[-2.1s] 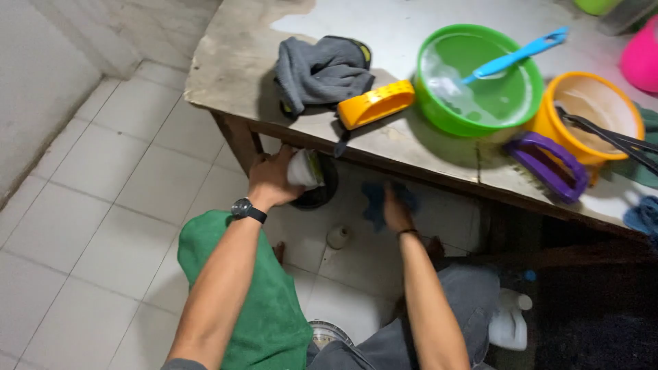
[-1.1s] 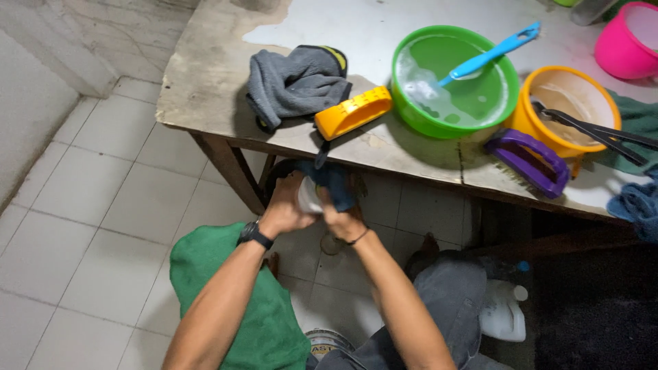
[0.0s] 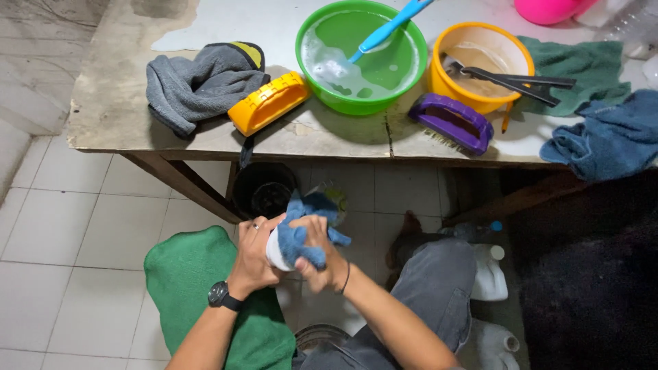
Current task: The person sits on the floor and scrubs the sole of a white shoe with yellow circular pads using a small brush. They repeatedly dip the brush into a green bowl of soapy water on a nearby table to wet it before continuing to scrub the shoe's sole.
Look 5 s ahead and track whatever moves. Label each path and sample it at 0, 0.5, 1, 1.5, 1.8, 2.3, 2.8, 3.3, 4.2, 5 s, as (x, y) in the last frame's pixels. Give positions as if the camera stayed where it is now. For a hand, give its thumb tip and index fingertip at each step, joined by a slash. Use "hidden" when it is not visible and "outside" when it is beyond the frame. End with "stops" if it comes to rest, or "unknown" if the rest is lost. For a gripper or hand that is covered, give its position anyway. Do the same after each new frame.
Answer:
white shoe with yellow sole pads: (280, 247) (300, 248) (310, 261) (299, 260) (313, 270) (323, 256) (325, 250) (324, 248) (311, 252) (266, 262)
small blue cloth: (308, 228) (347, 202) (357, 213) (374, 218) (375, 218) (392, 254) outside stops
small black scrubbing brush: (514, 77) (514, 77) (514, 77) (514, 77) (514, 77) (514, 77) (514, 77) (500, 61) (484, 74) (501, 82)
left hand: (294, 260)/(286, 217) (283, 291)/(266, 245) (298, 294)/(286, 255) (279, 312)/(261, 270) (294, 312)/(272, 259) (307, 292)/(287, 255) (307, 289)/(281, 249) (303, 286)/(279, 247) (297, 288)/(271, 250) (254, 297)/(222, 263)
right hand: (299, 266)/(288, 230) (341, 200)/(346, 206) (352, 224)/(351, 234) (375, 213)/(384, 242) (389, 216)/(378, 235) (388, 252)/(393, 251) (591, 64)/(602, 49) (537, 58)/(547, 59) (505, 73)/(523, 65) (522, 117)/(514, 114)

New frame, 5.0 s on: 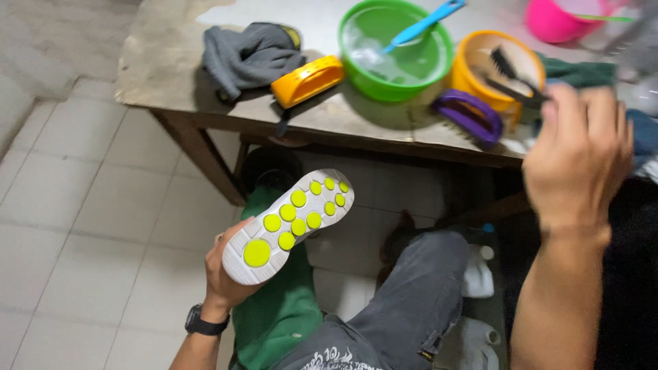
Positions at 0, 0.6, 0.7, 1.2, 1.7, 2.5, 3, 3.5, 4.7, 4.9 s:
white shoe with yellow sole pads: (290, 224) (264, 233) (262, 233) (266, 222) (285, 215) (292, 217) (294, 215) (296, 215) (292, 220) (291, 214)
small black scrubbing brush: (519, 79) (309, 207) (300, 219) (298, 216) (308, 198) (304, 204) (313, 191) (321, 185) (322, 224) (320, 224)
left hand: (276, 254)/(251, 219) (253, 264)/(239, 233) (250, 263)/(239, 235) (259, 251)/(247, 222) (261, 236)/(261, 209) (267, 224)/(262, 209) (270, 222)/(261, 209) (271, 225)/(261, 210) (293, 251)/(270, 244) (296, 243)/(270, 242)
right hand: (538, 108)/(532, 105) (306, 200)/(312, 203) (286, 215)/(300, 222) (288, 207)/(305, 212) (299, 190)/(309, 197) (300, 197)/(310, 200) (308, 182)/(320, 188) (312, 180)/(323, 186) (323, 218)/(328, 227) (319, 219)/(325, 227)

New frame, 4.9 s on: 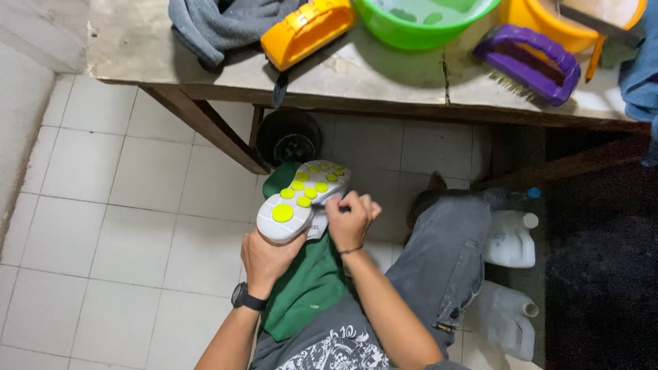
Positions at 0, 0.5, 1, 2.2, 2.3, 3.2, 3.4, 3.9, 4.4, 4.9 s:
white shoe with yellow sole pads: (302, 199) (303, 201) (301, 199) (283, 233) (288, 234) (289, 241) (289, 240) (286, 235) (283, 228) (276, 226)
small black scrubbing brush: (336, 207) (334, 207) (343, 199) (326, 210) (344, 196) (323, 214) (327, 213) (320, 218) (334, 201) (338, 204)
left hand: (308, 231)/(281, 229) (305, 235)/(284, 233) (304, 231)/(281, 233) (267, 271)/(256, 232) (270, 271)/(258, 232) (271, 263)/(271, 241) (270, 261)/(273, 242) (273, 259)/(271, 238) (271, 257)/(263, 229) (258, 259)/(249, 224)
right hand: (336, 200)/(342, 209) (334, 197)/(341, 210) (342, 192)/(346, 201) (324, 202)/(331, 214) (342, 191)/(356, 202) (317, 205)/(331, 212) (318, 204)/(331, 212) (314, 208)/(325, 221) (329, 191)/(339, 202) (332, 197)/(337, 206)

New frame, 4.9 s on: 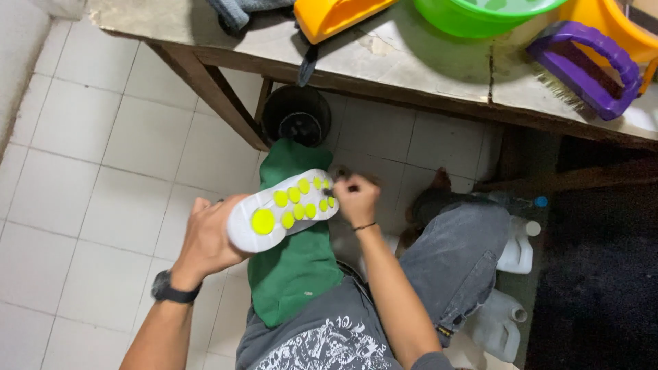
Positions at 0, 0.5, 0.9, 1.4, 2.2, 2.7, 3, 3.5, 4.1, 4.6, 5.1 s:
white shoe with yellow sole pads: (284, 210) (275, 221) (290, 227) (288, 226) (251, 193) (262, 185) (263, 181) (268, 180) (269, 180) (274, 180) (276, 180)
small black scrubbing brush: (347, 190) (342, 187) (340, 186) (343, 187) (332, 206) (335, 203) (342, 194) (350, 190) (347, 192) (353, 194) (353, 198)
left hand: (261, 241)/(255, 204) (251, 252)/(243, 212) (276, 261)/(260, 218) (271, 260)/(258, 216) (224, 217)/(221, 178) (230, 204)/(235, 158) (230, 199)/(236, 156) (232, 198)/(238, 156) (234, 198)/(240, 157) (243, 196)/(246, 157) (242, 196)/(247, 155)
right hand: (342, 183)/(345, 193) (335, 178)/(339, 193) (336, 174)/(339, 190) (340, 175)/(345, 194) (322, 194)/(334, 210) (326, 193)/(339, 204) (337, 186)/(346, 194) (346, 181)/(352, 192) (346, 178)/(352, 193) (351, 181)/(357, 196) (349, 184)/(357, 200)

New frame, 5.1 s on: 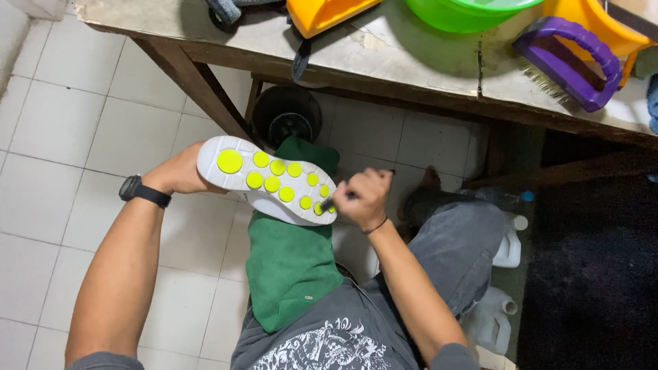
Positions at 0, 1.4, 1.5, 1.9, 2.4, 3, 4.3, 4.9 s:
white shoe with yellow sole pads: (268, 180) (271, 181) (273, 180) (273, 182) (270, 180) (263, 193) (256, 200) (249, 175)
small black scrubbing brush: (347, 196) (329, 192) (334, 182) (323, 200) (332, 198) (336, 207) (347, 198) (357, 168)
left hand: (234, 197)/(239, 155) (236, 196)/(244, 155) (239, 196)/(245, 156) (239, 196)/(246, 157) (233, 196)/(243, 155) (230, 216)/(227, 170) (222, 230)/(213, 202) (223, 195)/(226, 153)
right hand: (343, 183)/(350, 199) (323, 182)/(332, 194) (332, 171)/(339, 186) (317, 188)/(327, 201) (326, 186)/(336, 198) (339, 194)/(346, 208) (346, 186)/(351, 201) (350, 159)/(356, 170)

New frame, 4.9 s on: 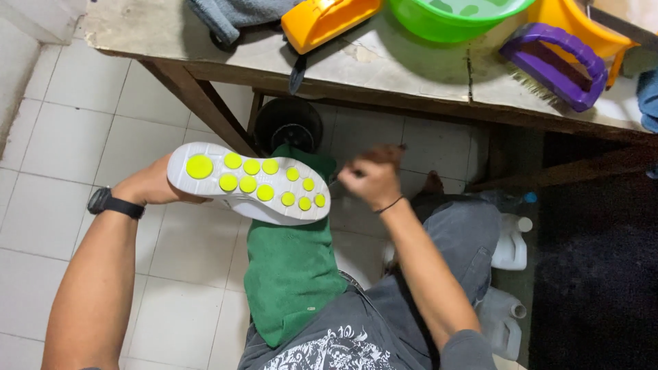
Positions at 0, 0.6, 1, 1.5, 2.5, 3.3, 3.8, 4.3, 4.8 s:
white shoe with yellow sole pads: (250, 183) (250, 186) (253, 184) (252, 184) (287, 215) (290, 208) (280, 220) (268, 223) (265, 214)
small black scrubbing brush: (355, 173) (359, 177) (333, 201) (350, 196) outside (643, 11) (386, 195) (335, 210) (336, 207)
left hand: (225, 203)/(227, 163) (211, 203)/(222, 158) (219, 205)/(227, 161) (220, 207)/(221, 165) (266, 225)/(250, 199) (279, 252)/(249, 198) (263, 270)/(236, 222) (248, 263)/(229, 227) (241, 247)/(229, 214)
right hand: (348, 164)/(354, 175) (346, 174)/(355, 181) (325, 193)/(338, 206) (343, 184)/(352, 197) outside outside (404, 185)/(401, 196) (333, 199)/(340, 206) (331, 192)/(344, 201)

